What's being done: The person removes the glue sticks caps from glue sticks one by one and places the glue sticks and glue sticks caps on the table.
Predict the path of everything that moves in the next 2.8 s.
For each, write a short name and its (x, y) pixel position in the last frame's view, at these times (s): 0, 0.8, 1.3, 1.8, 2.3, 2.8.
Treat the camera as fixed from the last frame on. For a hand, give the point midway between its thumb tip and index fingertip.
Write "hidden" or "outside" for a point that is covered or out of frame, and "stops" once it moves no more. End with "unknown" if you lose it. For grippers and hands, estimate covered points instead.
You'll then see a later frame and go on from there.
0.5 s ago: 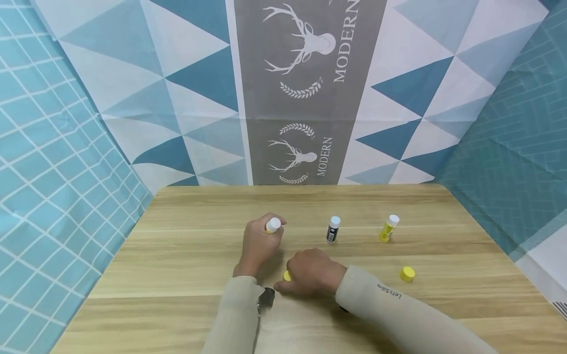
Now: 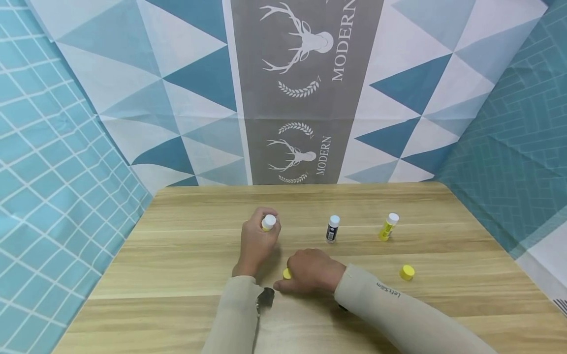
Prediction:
yellow glue stick with white tip: (268, 224) (273, 222) (276, 225) (277, 229) (274, 232) (277, 237)
left hand: (271, 221) (272, 223) (275, 225) (276, 231) (276, 229) (269, 208)
right hand: (283, 287) (281, 283) (283, 284) (283, 284) (284, 285) (293, 270)

